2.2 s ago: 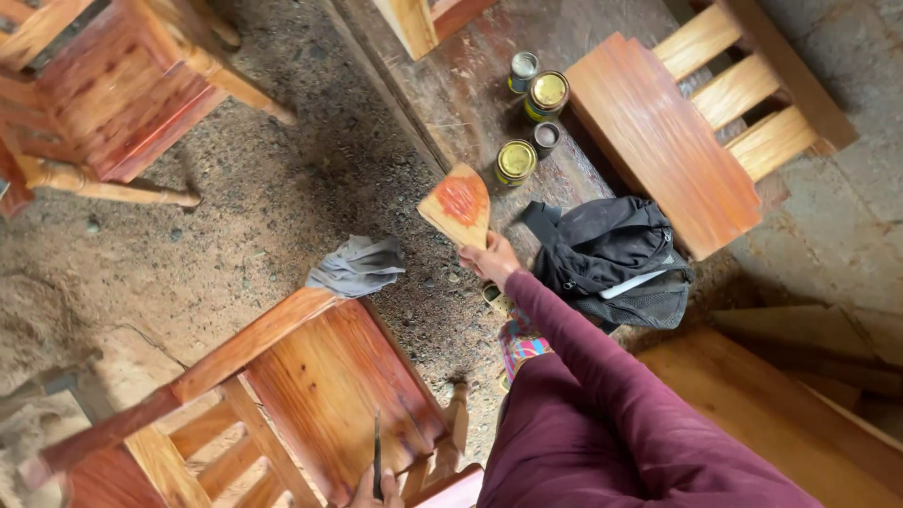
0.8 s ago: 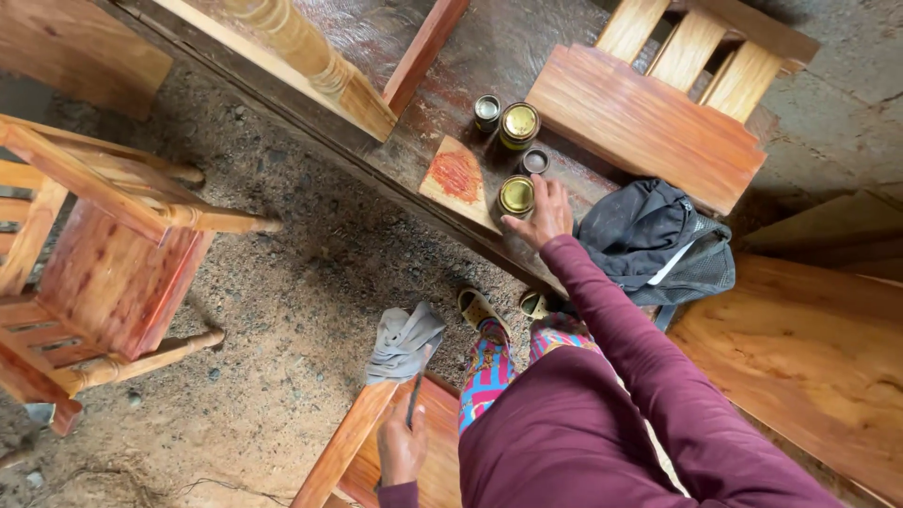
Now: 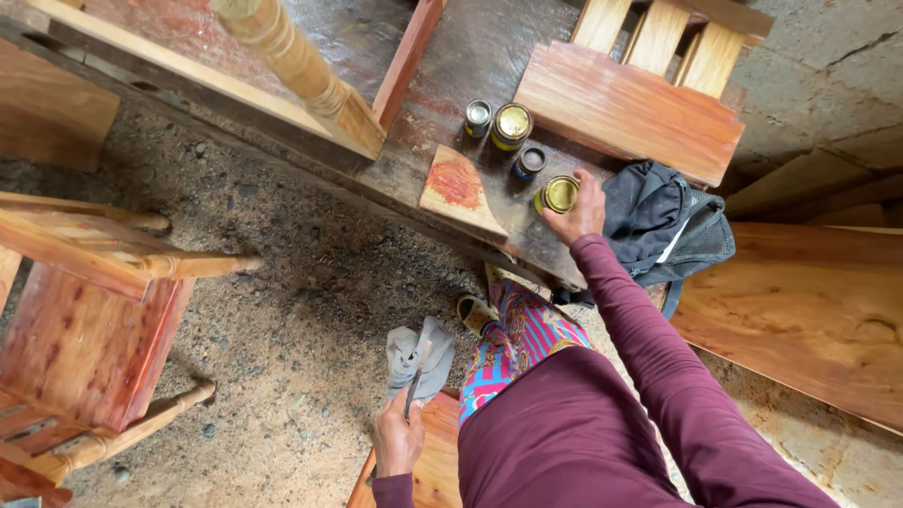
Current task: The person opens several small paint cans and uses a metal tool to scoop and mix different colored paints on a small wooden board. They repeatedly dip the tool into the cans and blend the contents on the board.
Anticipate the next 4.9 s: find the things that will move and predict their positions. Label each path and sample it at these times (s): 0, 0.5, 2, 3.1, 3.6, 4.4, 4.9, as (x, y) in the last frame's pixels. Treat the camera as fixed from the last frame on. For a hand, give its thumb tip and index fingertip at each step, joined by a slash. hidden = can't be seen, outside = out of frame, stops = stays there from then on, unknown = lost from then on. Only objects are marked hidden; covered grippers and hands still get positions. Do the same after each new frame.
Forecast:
thin metal tool with dark handle: (415, 384) (419, 339) (401, 306) (393, 303) (398, 301) (395, 308) (382, 309)
bright yellow can with gold lid: (557, 196) (575, 179) (607, 212) (597, 214) stops
yellow and black can with gold lid: (511, 127) (511, 127) (511, 127) (531, 172) (583, 164) (556, 86) (496, 63)
left hand: (415, 402)/(408, 387) (417, 363)/(409, 347) (390, 331)/(383, 314) (383, 330)/(376, 314) (387, 328)/(381, 312) (386, 333)/(379, 318) (374, 335)/(368, 323)
right hand: (545, 204)/(575, 171) (566, 191)/(592, 155) (632, 235)/(612, 208) (539, 189)/(521, 140) (595, 194)/(576, 161) (555, 103)/(568, 61) (521, 69)/(490, 77)

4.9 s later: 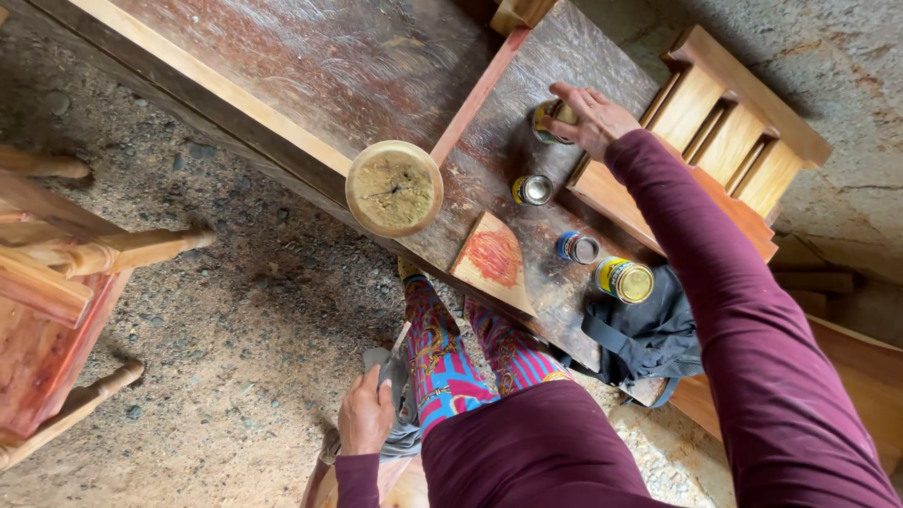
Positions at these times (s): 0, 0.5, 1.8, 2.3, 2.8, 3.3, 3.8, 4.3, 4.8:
thin metal tool with dark handle: (392, 353) (404, 341) (517, 296) (520, 295) (511, 294) (514, 288) (502, 287) (519, 286) (511, 288)
small blue can of red paint: (577, 248) (577, 248) (556, 261) (555, 262) (549, 262) (553, 255) (553, 255) (551, 251) (540, 265)
small grey-brown can lid: (586, 250) (586, 250) (567, 263) (568, 264) (563, 262) (579, 226) (597, 214) stops
left hand: (384, 383)/(376, 366) (395, 369)/(387, 353) (500, 324)/(504, 298) (504, 320)/(508, 297) (494, 315)/(498, 302) (499, 306)/(499, 291) (488, 315)/(488, 295) (494, 318)/(494, 307) (487, 325)/(488, 303)
right hand: (571, 125)/(538, 127) (571, 244)/(584, 205) (545, 282)/(558, 244) (546, 284)/(550, 247) (546, 281)/(545, 246) (567, 225)/(560, 226) (561, 266)/(561, 228) (541, 264)/(552, 232) (531, 279)/(536, 246)

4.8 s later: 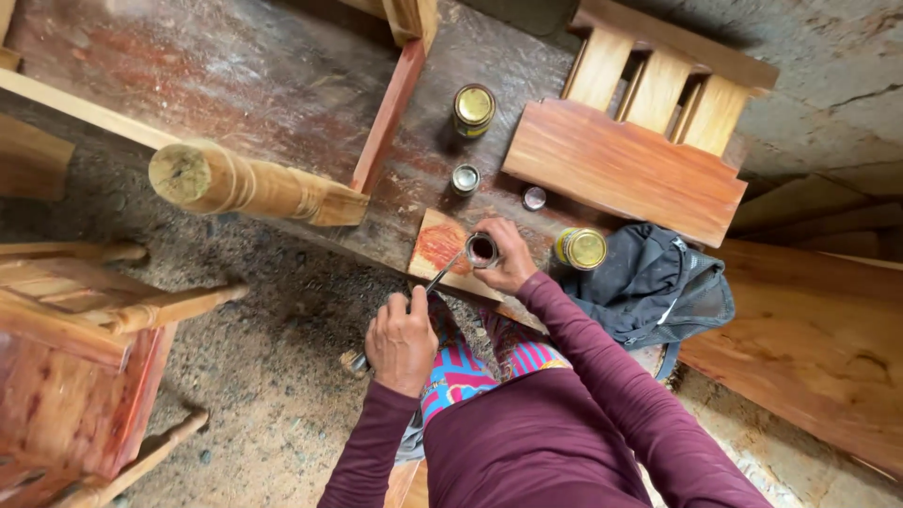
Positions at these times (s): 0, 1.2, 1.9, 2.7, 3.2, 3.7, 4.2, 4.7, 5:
thin metal tool with dark handle: (442, 274) (456, 289) (443, 293) (432, 277) (426, 273) (425, 269) (433, 278) stops
small blue can of red paint: (483, 250) (479, 277) (490, 263) (512, 247) (501, 236) stops
left hand: (421, 311)/(418, 290) (440, 305)/(440, 294) (423, 316)/(424, 300) (419, 301)/(418, 285) (415, 310)/(412, 288) (412, 310)/(412, 285) (425, 313)/(424, 291) stops
right hand: (479, 265)/(476, 231) (478, 292)/(469, 263) (485, 279)/(482, 250) (500, 258)/(518, 227) (528, 264)/(535, 222) (549, 234)/(554, 208) (532, 219)/(529, 191) (532, 194)/(524, 182) (533, 191)/(535, 188)

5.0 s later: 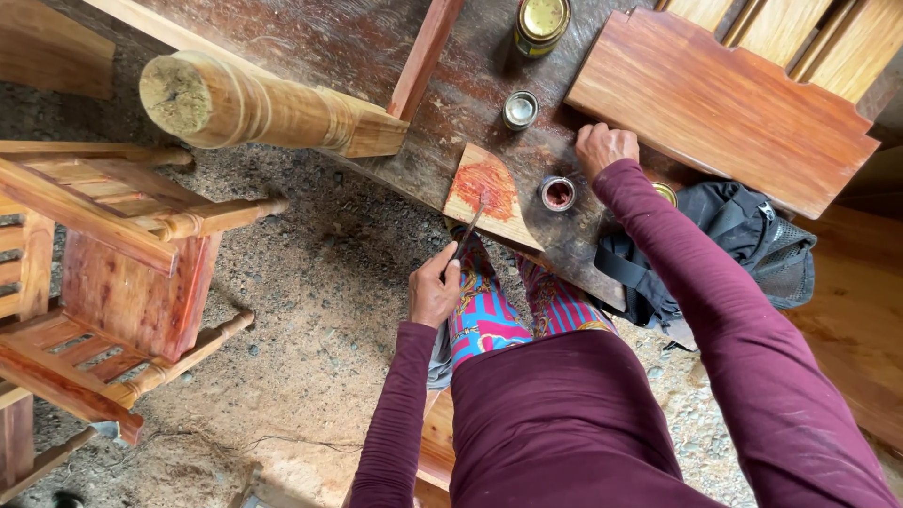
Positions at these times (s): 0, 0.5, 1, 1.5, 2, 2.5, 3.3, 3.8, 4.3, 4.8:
thin metal tool with dark handle: (468, 233) (470, 243) (476, 250) (469, 244) (455, 236) (445, 236) (478, 231) (545, 219) (518, 238) (504, 235)
small blue can of red paint: (556, 193) (556, 193) (556, 193) (556, 193) (547, 178) (602, 187) stops
small can of white paint: (518, 111) (518, 111) (518, 111) (518, 111) (518, 111) (518, 111) (535, 186) (551, 241) (531, 263) (517, 267)
small grey-brown can lid: (584, 152) (579, 155) (555, 199) (573, 194) (591, 190) (608, 186) stops
small silver can lid: (521, 107) (521, 107) (521, 107) (521, 107) (521, 107) (521, 107) (541, 187) (554, 237) (557, 251) (565, 239)
left hand: (454, 264)/(453, 243) (459, 270)/(458, 249) (464, 277)/(462, 256) (459, 277)/(455, 255) (443, 268)/(440, 245) (432, 268)/(431, 245) (462, 261)/(462, 239) (548, 259)/(536, 211) (546, 279)/(530, 247) (534, 285)/(510, 244)
right hand: (594, 145)/(597, 142) (574, 176)/(590, 141) (553, 220)/(565, 192) (513, 197)/(548, 139) (536, 192)/(557, 147) (533, 144)/(543, 104) (532, 206)/(548, 180) (549, 244)/(571, 226) (572, 245)/(562, 245) (566, 250)/(560, 236)

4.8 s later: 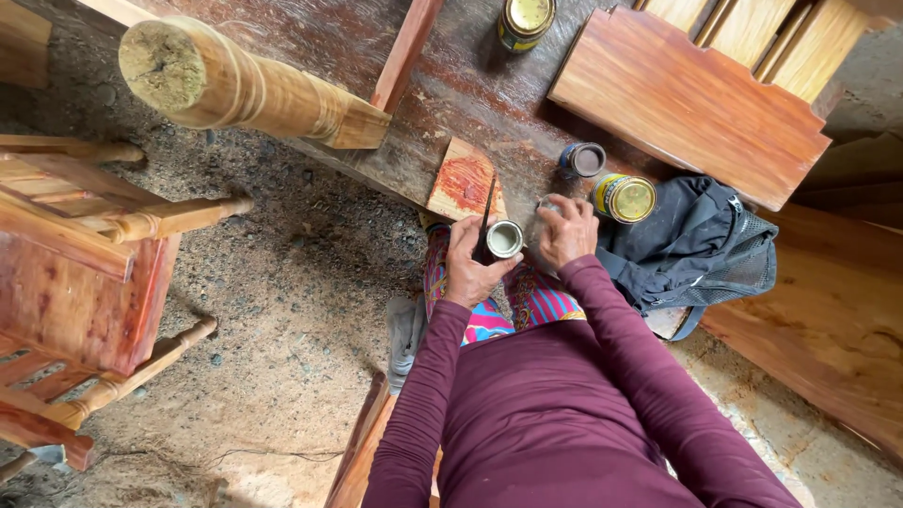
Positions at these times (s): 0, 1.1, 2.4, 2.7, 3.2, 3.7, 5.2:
thin metal tool with dark handle: (487, 212) (487, 224) (471, 240) (472, 247) (471, 244) (474, 248) (462, 227)
small can of white paint: (502, 240) (517, 210) (516, 208) (515, 208) (513, 207) (512, 207) (525, 175)
left hand: (519, 261)/(493, 220) (476, 250)/(475, 231) (454, 263)/(457, 245) (464, 271)/(461, 252) (456, 264)/(458, 249) (459, 266)/(463, 250) (448, 260)/(447, 240)
right hand: (548, 228)/(541, 213) (516, 229)/(523, 188) (503, 228)/(517, 184) (502, 229)/(515, 188) (504, 229)/(514, 186) (504, 227)/(513, 186) (549, 217)/(569, 176)

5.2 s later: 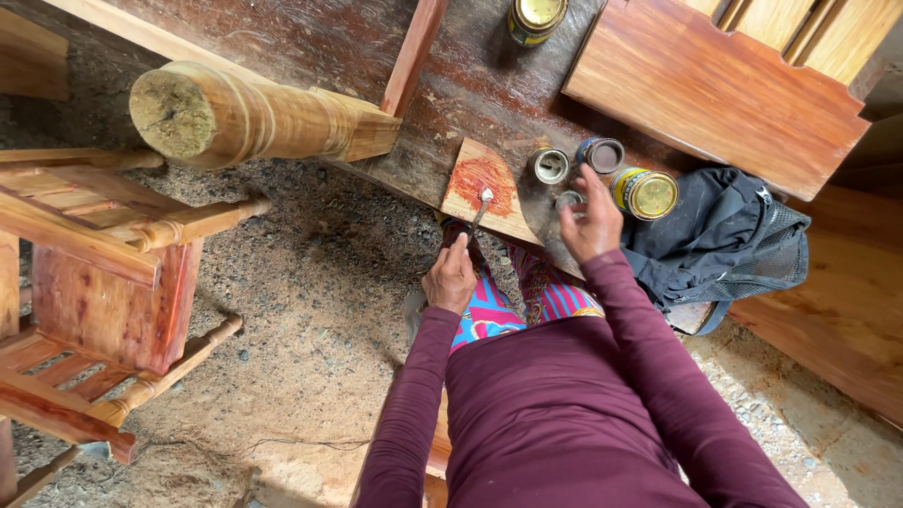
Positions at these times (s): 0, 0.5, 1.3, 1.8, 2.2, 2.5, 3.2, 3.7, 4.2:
thin metal tool with dark handle: (477, 219) (470, 221) (465, 227) (472, 225) (472, 227) (471, 227) (472, 227) (472, 222) (452, 221)
small silver can lid: (570, 205) (565, 203) (536, 163) (542, 167) (542, 166) (546, 164) (548, 164) (549, 156) hidden
left hand: (464, 253)/(462, 233) (456, 252)/(461, 236) (458, 254)/(458, 230) (459, 249)/(461, 230) (456, 251)/(461, 233) (453, 252)/(457, 236) (455, 249)/(460, 232) (458, 240)/(463, 233) (441, 245)/(451, 248)
right hand: (567, 206)/(588, 163) (560, 224)/(570, 183) (535, 189)/(539, 151) (541, 187)/(543, 157) (544, 184)/(545, 160) (548, 186)/(547, 159) (552, 186)/(555, 164) (549, 179)/(555, 163) (535, 190)/(549, 134)

